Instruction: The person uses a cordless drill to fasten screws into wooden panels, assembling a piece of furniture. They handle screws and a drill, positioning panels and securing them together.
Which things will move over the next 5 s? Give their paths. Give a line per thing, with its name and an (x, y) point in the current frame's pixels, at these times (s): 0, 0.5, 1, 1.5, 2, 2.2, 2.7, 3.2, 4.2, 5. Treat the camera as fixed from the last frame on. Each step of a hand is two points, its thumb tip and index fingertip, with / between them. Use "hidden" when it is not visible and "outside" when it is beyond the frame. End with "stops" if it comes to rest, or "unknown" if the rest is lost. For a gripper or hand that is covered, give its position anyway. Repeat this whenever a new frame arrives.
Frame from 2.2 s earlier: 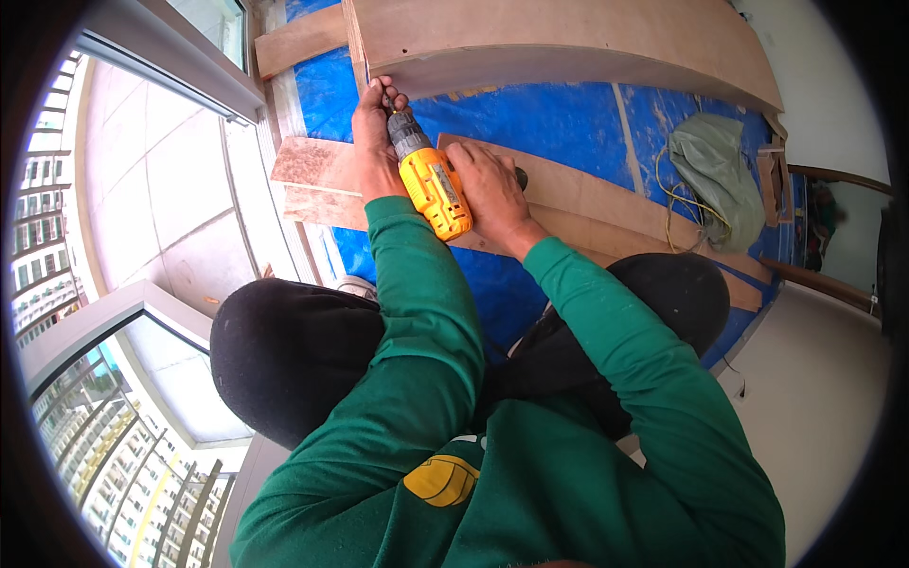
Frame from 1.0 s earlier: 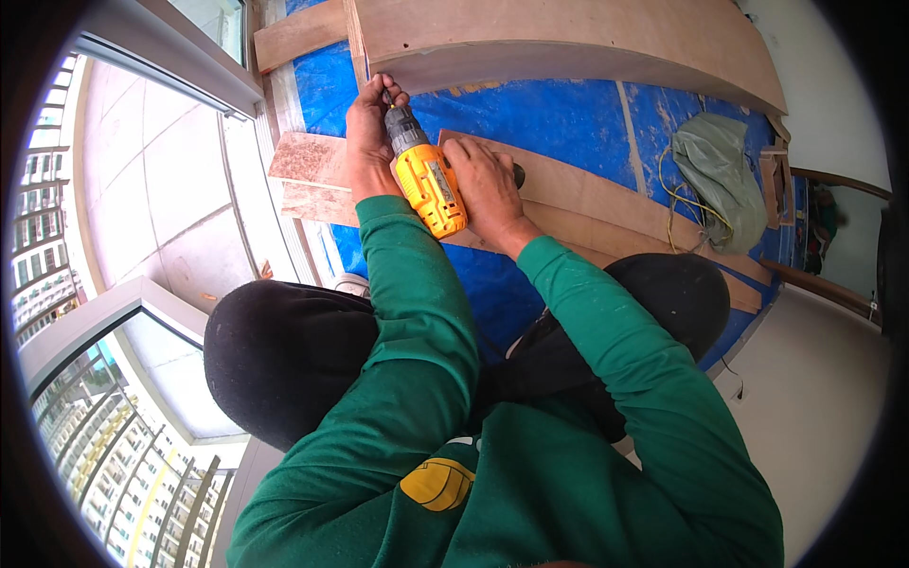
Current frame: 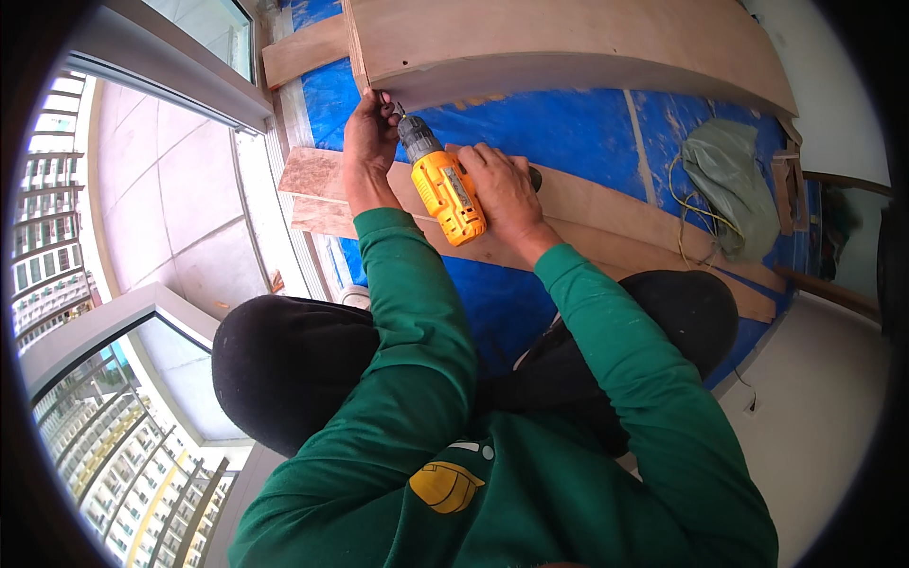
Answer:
yellow cordless drill: (445, 189) (436, 195) (425, 196) (430, 195) (442, 190) (449, 190) (460, 190) (465, 188) (452, 181) (440, 195)
left hand: (365, 85)/(383, 93) (370, 85)/(383, 91) (372, 83)/(384, 93) (374, 117)/(379, 121) (353, 65)/(373, 73) (359, 50)/(389, 56) (354, 51)/(376, 72) (357, 51)/(383, 75) (356, 52)/(378, 71) (353, 62)/(381, 75)
right hand: (470, 183)/(461, 160) (459, 186)/(455, 165) (449, 199)/(447, 173) (457, 194)/(450, 171) (460, 182)/(454, 164) (463, 182)/(459, 166) (467, 181)/(464, 166) (464, 182)/(460, 163) (459, 184)/(457, 160) (456, 191)/(456, 174)

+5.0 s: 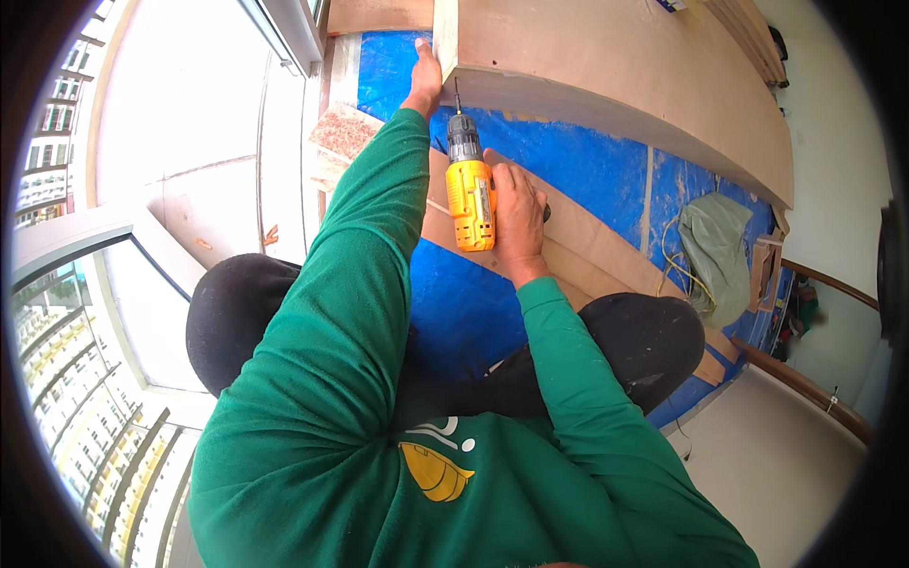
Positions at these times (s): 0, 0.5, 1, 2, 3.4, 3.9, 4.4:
yellow cordless drill: (470, 196) (474, 193) (473, 192) (468, 178) (538, 187) (501, 201) (482, 185)
left hand: (417, 38)/(433, 59) (419, 38)/(434, 59) (417, 38)/(434, 59) (418, 43)/(437, 61) (427, 130)/(411, 125) (433, 99)/(442, 96) (439, 99)/(449, 100)
right hand: (486, 196)/(492, 181) (456, 196)/(476, 186) (457, 194)/(477, 185) (461, 176)/(472, 165) (520, 205)/(537, 189) (500, 215)/(514, 198) (473, 203)/(492, 182)

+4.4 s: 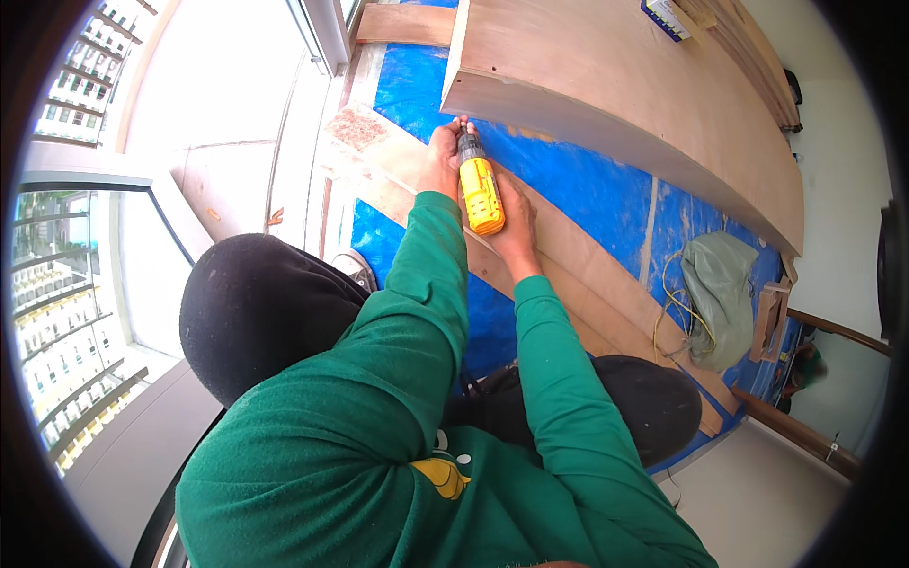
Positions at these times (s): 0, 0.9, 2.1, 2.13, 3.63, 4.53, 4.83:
yellow cordless drill: (480, 190) (473, 188) (465, 197) (465, 196) (458, 192) (461, 192) (461, 200)
black screw: (463, 122) (460, 114) (453, 113) stops
left hand: (453, 115)/(462, 116) (457, 106)/(466, 111) (453, 109)/(461, 119) (453, 109)/(460, 118) (449, 103)/(459, 108) (411, 26)/(409, 36) (418, 20)/(408, 26)
right hand: (470, 208)/(490, 189) (469, 198)/(486, 184) (474, 202)/(480, 191) (473, 202)/(480, 190) (479, 196)/(481, 184) stops

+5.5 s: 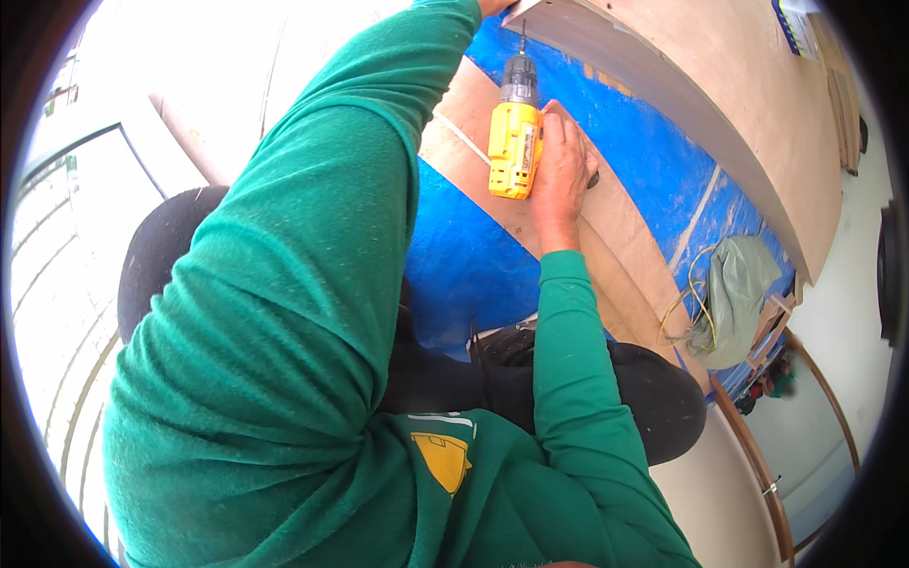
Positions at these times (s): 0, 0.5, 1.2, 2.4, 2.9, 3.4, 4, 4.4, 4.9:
yellow cordless drill: (516, 141) (520, 140) (510, 145) (515, 127) (655, 231) (790, 402) (787, 381) (802, 387) (810, 240)
left hand: outside outside outside outside outside outside outside outside (767, 42)/(764, 24)
right hand: (545, 139)/(543, 121) (543, 135)/(544, 122) (538, 140)/(539, 134) (546, 121)/(543, 109) (672, 234)/(685, 213) (764, 364)/(795, 347) (768, 354)/(779, 337) (777, 357)/(791, 343) (794, 241)/(824, 238)

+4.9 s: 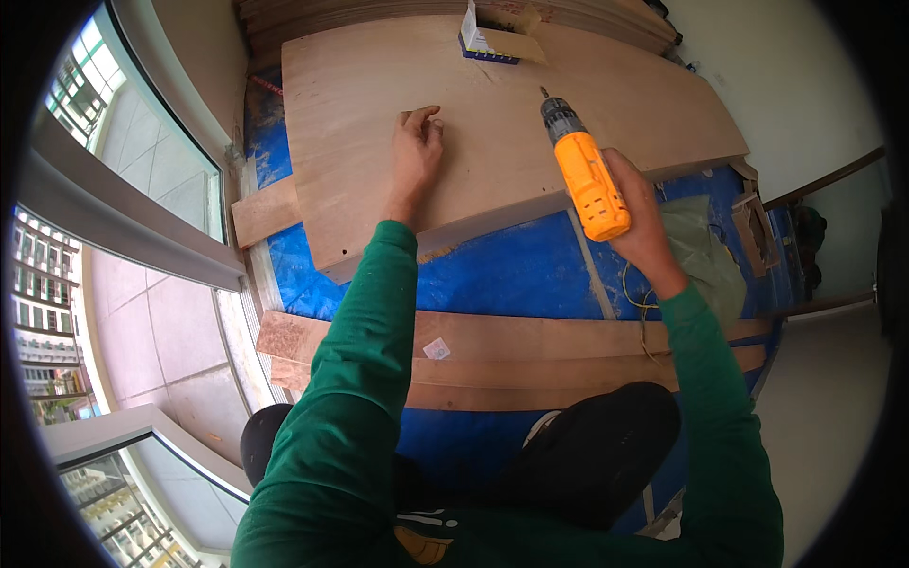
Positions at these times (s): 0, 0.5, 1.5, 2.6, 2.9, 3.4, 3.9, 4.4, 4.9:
yellow cordless drill: (587, 176) (498, 158) (491, 154) (484, 160) (460, 157) (439, 174) (435, 169) (427, 177) (353, 130)
left hand: (444, 118)/(437, 107) (500, 16)/(496, 11) (457, 62)/(448, 55) (309, 197)/(306, 188) (337, 188)/(337, 174) (331, 179)/(335, 169) (324, 189)/(329, 184) stops
right hand: (581, 196)/(591, 157) (514, 163)/(520, 134) (511, 156)/(512, 130) (483, 185)/(477, 149) (443, 203)/(454, 194) (431, 223)/(445, 209) (425, 218)/(435, 198) (421, 227)/(429, 199) (356, 193)/(366, 179)

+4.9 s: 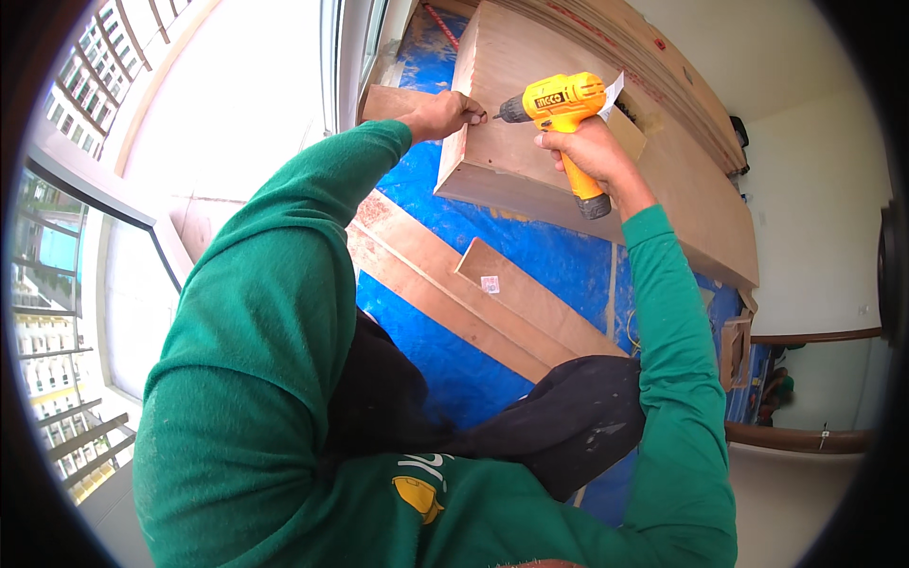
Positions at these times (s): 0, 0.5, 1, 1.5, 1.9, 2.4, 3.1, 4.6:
yellow cordless drill: (561, 101) (544, 90) (545, 88) (538, 93) (548, 83) (561, 73) (548, 67) (526, 69)
black screw: (481, 115) (480, 115) (482, 117) (480, 120) (483, 116) (482, 96) stops
left hand: (478, 120)/(483, 117) (479, 123)/(485, 119) (479, 120)/(484, 119) (479, 121)/(485, 116) (478, 122)/(485, 119) (480, 99)/(482, 99) stops
right hand: (539, 140)/(544, 136) (528, 129)/(530, 123) (532, 130)/(535, 123) (527, 136)/(532, 129) (532, 124)/(537, 117) (542, 115)/(546, 110) (532, 108)/(539, 106) (518, 90)/(519, 83)

